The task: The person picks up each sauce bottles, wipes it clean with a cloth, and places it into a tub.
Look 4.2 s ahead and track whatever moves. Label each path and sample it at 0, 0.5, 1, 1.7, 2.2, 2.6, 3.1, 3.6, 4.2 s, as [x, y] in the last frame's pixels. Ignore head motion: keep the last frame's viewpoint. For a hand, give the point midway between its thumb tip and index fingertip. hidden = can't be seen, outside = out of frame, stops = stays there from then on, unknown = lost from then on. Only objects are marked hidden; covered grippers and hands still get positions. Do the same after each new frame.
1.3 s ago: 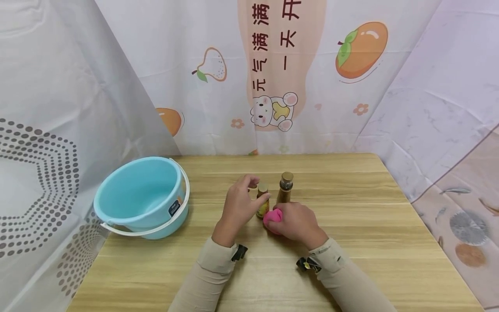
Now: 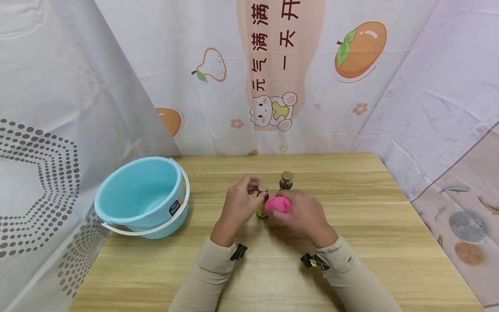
right hand: [271, 207] [270, 204] [270, 214] [271, 220] [271, 216] [272, 206] [272, 207] [271, 218] [273, 213]

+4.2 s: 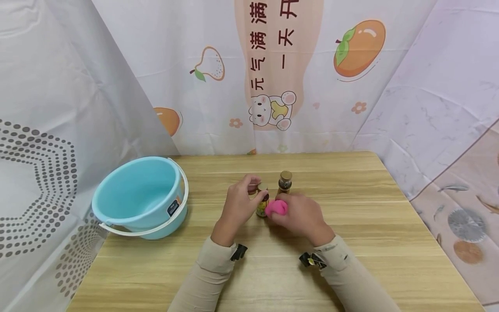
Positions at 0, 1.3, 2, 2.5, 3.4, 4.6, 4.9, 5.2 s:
sauce bottle with yellow label: [263, 204] [263, 204] [262, 205] [263, 203] [262, 204] [260, 200] [251, 190] [235, 181]
pink cloth: [276, 208] [274, 211] [278, 203] [276, 211] [277, 203] [279, 211] [291, 211] [301, 215]
left hand: [262, 188] [261, 188] [261, 188] [262, 188] [261, 188] [258, 181] [248, 171] [228, 160]
right hand: [272, 212] [271, 216] [272, 205] [272, 215] [272, 205] [273, 215] [285, 215] [296, 218]

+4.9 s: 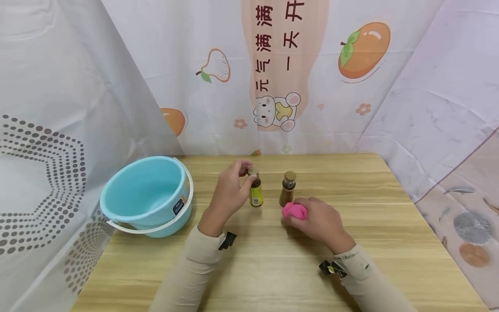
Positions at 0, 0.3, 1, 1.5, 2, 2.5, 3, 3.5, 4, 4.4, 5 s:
sauce bottle with yellow label: [256, 190] [240, 180] [196, 164] [164, 158] [166, 165] [168, 172] [167, 179] [164, 183] stops
pink cloth: [295, 211] [305, 215] [319, 220] [319, 222] [320, 222] [320, 223] [320, 223] [321, 223] [320, 223] [321, 223] [335, 213]
left hand: [252, 171] [234, 160] [178, 136] [141, 129] [147, 139] [152, 148] [154, 159] [151, 168] [151, 168] [163, 155] [263, 166]
right hand: [289, 215] [300, 218] [315, 222] [313, 223] [314, 223] [316, 222] [316, 221] [315, 222] [315, 222] [316, 222] [330, 209]

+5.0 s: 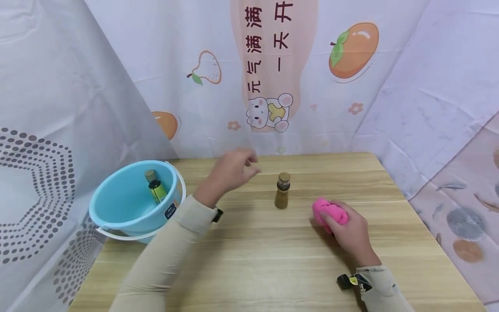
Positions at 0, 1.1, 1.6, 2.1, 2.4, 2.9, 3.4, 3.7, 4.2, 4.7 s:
brown sauce bottle with gold cap: [282, 192] [279, 192] [270, 198] [265, 205] stops
pink cloth: [330, 213] [335, 211] [332, 211] [306, 197] [295, 190] [293, 194] [288, 197] [287, 199] [284, 207] [282, 212]
left hand: [256, 167] [284, 182] [274, 184] [269, 190] [269, 191] [267, 191] [265, 193] stops
right hand: [325, 209] [332, 207] [328, 207] [299, 194] [287, 188] [285, 195] [280, 200] [279, 202] [276, 209] [277, 216]

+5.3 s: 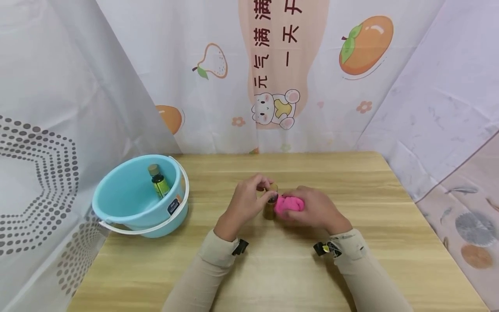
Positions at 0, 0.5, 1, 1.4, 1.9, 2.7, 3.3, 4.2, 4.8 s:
pink cloth: [289, 205] [291, 201] [294, 195] [291, 198] [291, 199] [287, 206] [286, 207] [289, 195] [288, 195]
right hand: [281, 207] [283, 202] [285, 197] [282, 200] [282, 202] [280, 208] [280, 209] [283, 197] [281, 198]

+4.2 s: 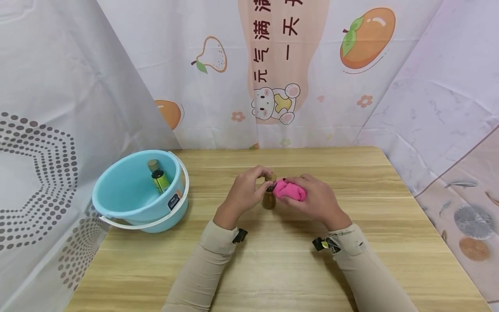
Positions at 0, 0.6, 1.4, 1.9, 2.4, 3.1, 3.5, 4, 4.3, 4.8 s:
pink cloth: [289, 191] [288, 191] [283, 205] [285, 198] [287, 192] [290, 185] [291, 186] [290, 189] [289, 192] [286, 199]
right hand: [283, 192] [281, 194] [278, 207] [279, 199] [281, 193] [285, 185] [286, 186] [285, 190] [284, 195] [281, 202]

